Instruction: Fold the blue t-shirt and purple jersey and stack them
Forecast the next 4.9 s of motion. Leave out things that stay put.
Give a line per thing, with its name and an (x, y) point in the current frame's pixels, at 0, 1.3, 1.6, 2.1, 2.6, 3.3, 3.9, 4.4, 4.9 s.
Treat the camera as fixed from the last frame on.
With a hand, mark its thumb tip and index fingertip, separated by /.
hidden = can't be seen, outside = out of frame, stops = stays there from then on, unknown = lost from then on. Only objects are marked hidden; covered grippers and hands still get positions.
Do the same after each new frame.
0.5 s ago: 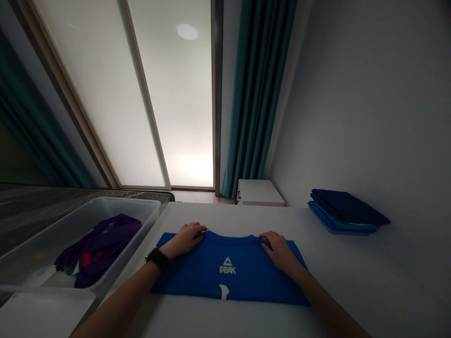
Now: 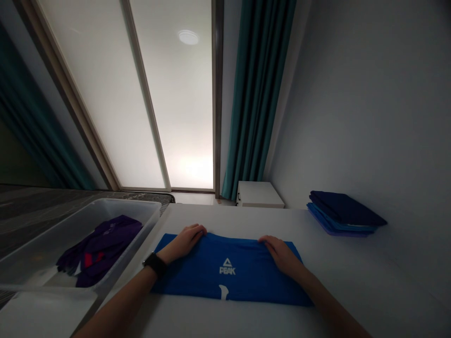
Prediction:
left hand: (203, 232)/(207, 236) (198, 231)/(197, 236) (216, 243)/(223, 234) (229, 256)/(229, 238) (198, 244)/(200, 231) (183, 237)/(184, 226) (172, 253)/(181, 237) (163, 259)/(171, 240) (148, 249)/(154, 235)
right hand: (265, 242)/(257, 244) (264, 235)/(265, 241) (262, 243)/(258, 235) (248, 255)/(250, 238) unknown

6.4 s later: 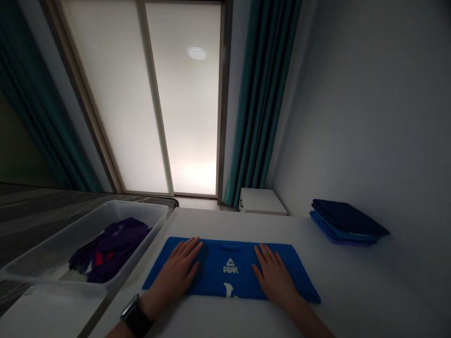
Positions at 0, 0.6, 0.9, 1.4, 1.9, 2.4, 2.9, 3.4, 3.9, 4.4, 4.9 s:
blue t-shirt with white PEAK logo: (231, 269) (231, 269) (230, 268) (230, 268) (230, 267) (232, 266) (237, 264) (242, 263) (245, 259) (243, 258) (240, 253)
left hand: (196, 262)/(204, 243) (220, 258)/(223, 241) (221, 258)/(224, 241) (211, 281)/(224, 255) (206, 290)/(225, 264) (212, 290)/(231, 267) (218, 299)/(236, 270) (238, 302)/(248, 271) (238, 301)/(242, 268) (254, 298)/(249, 267) (249, 296)/(254, 270)

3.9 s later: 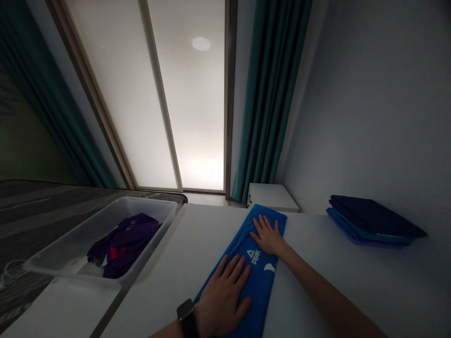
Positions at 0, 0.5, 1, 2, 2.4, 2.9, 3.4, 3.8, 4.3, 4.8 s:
left hand: (252, 302)/(255, 267) (268, 301)/(262, 266) (263, 298)/(267, 270) (241, 281)/(244, 254) (223, 246)/(228, 244) (234, 245)/(235, 233) (229, 240)/(231, 237) (231, 243)/(233, 240) (232, 248)/(239, 239) (231, 258)/(236, 236)
right hand: (249, 231)/(254, 218) (249, 227)/(253, 216) (242, 233)/(246, 221) (244, 277)/(246, 251) (247, 287)/(240, 266) (239, 299)/(230, 277) (240, 296)/(231, 274) (230, 297)/(223, 270) (230, 308)/(224, 272) (242, 322)/(230, 284)

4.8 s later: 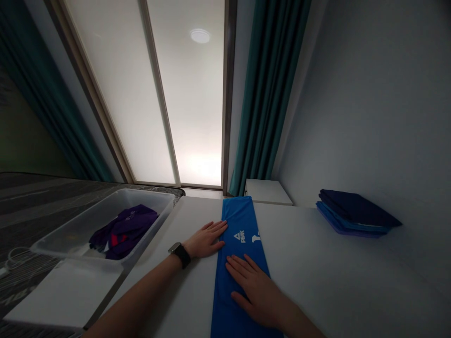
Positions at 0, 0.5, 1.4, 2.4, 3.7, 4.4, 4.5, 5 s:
blue t-shirt with white PEAK logo: (242, 238) (242, 239) (243, 245) (243, 245) (244, 257) (243, 241) stops
left hand: (225, 244)/(230, 225) (228, 263)/(236, 240) outside outside (235, 305)/(240, 318) (224, 263)/(222, 239) (225, 261)/(225, 244) (226, 239)/(225, 228)
right hand: (232, 295)/(222, 264) (242, 290)/(230, 271) outside outside (253, 296)/(250, 295) (243, 239)/(242, 235) (243, 236)/(241, 229) (260, 236)/(259, 235)

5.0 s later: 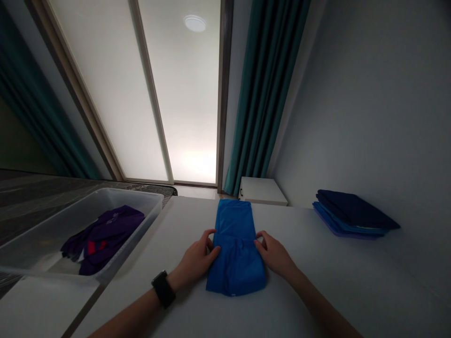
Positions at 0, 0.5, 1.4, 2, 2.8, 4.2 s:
blue t-shirt with white PEAK logo: (236, 246) (236, 245) (236, 244) (237, 245) (237, 246) (240, 265)
left hand: (219, 246)/(218, 233) (220, 236)/(222, 235) (211, 246)/(213, 240) (218, 270)/(220, 258) (217, 274)/(221, 275) (216, 283)/(220, 271)
right hand: (256, 241)/(255, 239) (254, 240)/(253, 242) (266, 251)/(261, 244) (258, 268)/(254, 250) (261, 277)/(254, 267) (250, 255)/(244, 248)

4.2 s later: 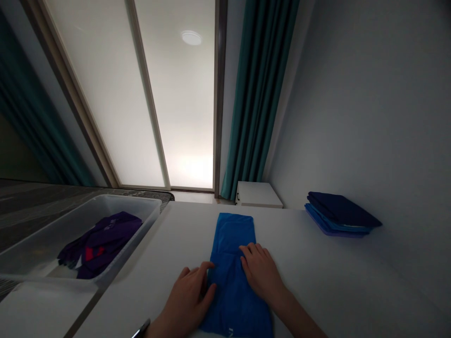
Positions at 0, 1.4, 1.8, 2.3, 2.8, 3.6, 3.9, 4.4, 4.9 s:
left hand: (213, 282)/(217, 270) (210, 301)/(217, 295) (214, 302)/(228, 279) (226, 308)/(234, 274) (215, 246)/(214, 255) (217, 252)/(216, 258) stops
right hand: (245, 254)/(239, 248) (230, 298)/(227, 270) (231, 303)/(231, 268) (235, 298)/(239, 266) (253, 259)/(253, 269) (259, 270)/(253, 267) (259, 267)/(252, 264) (204, 335)/(200, 287) outside/(199, 310)

